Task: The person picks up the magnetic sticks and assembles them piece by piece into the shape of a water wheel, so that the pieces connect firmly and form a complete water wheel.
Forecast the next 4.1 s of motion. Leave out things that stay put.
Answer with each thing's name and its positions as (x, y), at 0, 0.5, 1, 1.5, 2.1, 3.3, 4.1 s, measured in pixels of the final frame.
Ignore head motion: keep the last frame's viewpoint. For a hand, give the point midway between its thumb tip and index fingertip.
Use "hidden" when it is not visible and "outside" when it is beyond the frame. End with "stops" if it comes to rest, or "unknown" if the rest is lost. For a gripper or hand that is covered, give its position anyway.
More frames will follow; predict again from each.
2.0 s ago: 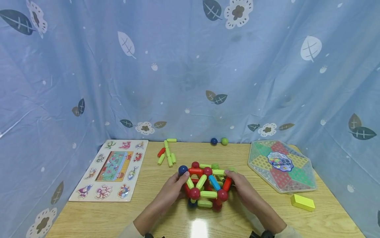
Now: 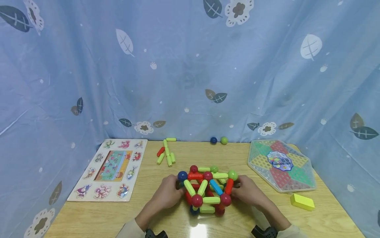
magnetic stick-and-ball wheel structure: (207, 190) (206, 190) (203, 186) (204, 184) (205, 173) stops
left hand: (186, 190) (187, 189) (184, 185) (187, 174) (190, 170) (186, 174) (187, 164)
right hand: (227, 189) (225, 187) (223, 186) (222, 176) (223, 169) (221, 173) (220, 164)

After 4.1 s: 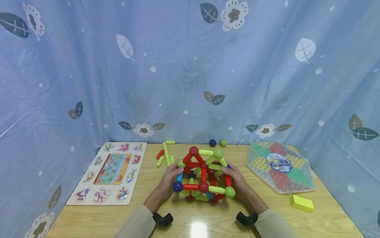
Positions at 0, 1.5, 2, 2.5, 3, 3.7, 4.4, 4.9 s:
magnetic stick-and-ball wheel structure: (204, 177) (197, 185) (177, 188) (173, 188) (173, 189) (185, 187) (196, 180) (198, 180)
lime green magnetic stick: (172, 159) (172, 159) (172, 159) (172, 159) (176, 161) (214, 158) (210, 183) (209, 186)
left hand: (186, 166) (181, 175) (161, 179) (155, 181) (156, 180) (168, 177) (179, 173) (182, 171)
right hand: (219, 166) (214, 173) (195, 154) (176, 159) (179, 162) (215, 157) (211, 184) (209, 188)

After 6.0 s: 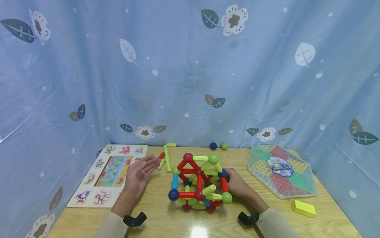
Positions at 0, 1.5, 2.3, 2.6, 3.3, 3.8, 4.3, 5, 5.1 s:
lime green magnetic stick: (161, 163) (163, 163) (194, 188) (195, 189) (197, 192) stops
left hand: (151, 160) (167, 165) (198, 192) (202, 194) (206, 196) (178, 167) (187, 174) stops
right hand: (213, 183) (214, 184) (214, 184) (214, 184) (214, 184) (215, 185) (226, 160) (225, 143) (224, 144)

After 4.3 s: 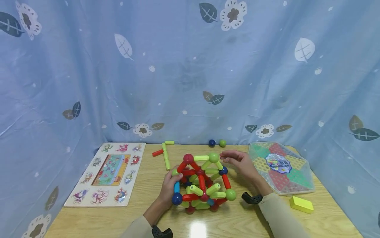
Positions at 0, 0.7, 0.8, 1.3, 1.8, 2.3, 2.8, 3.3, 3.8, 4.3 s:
green magnetic ball: (223, 143) (221, 143) (221, 143) (229, 145) (231, 165) (218, 183) (220, 182) (223, 184) stops
right hand: (224, 158) (224, 140) (222, 141) (232, 144) (235, 164) (223, 182) (223, 179) (224, 178) (231, 150) (220, 139)

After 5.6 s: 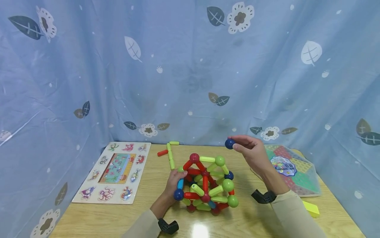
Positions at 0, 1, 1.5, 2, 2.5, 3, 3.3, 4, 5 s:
dark blue magnetic ball: (230, 143) (191, 183) (188, 185) (187, 185) (191, 185) stops
left hand: (191, 174) (190, 174) (188, 175) (187, 175) (190, 175) (189, 176) (190, 175) (178, 165) (168, 149)
right hand: (233, 143) (191, 184) (187, 186) (186, 187) (205, 174) (244, 165) (230, 178) (218, 186) (217, 185)

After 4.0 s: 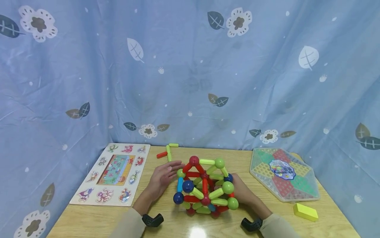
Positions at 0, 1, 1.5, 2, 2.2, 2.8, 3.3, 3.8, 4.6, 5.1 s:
red magnetic stick: (162, 155) (163, 153) (160, 154) (172, 167) (176, 179) (181, 189) (184, 190) (186, 193) (185, 196) (186, 196)
left hand: (177, 167) (167, 151) (163, 154) (173, 164) (177, 175) (185, 188) (194, 190) (196, 192) (196, 197) (171, 167)

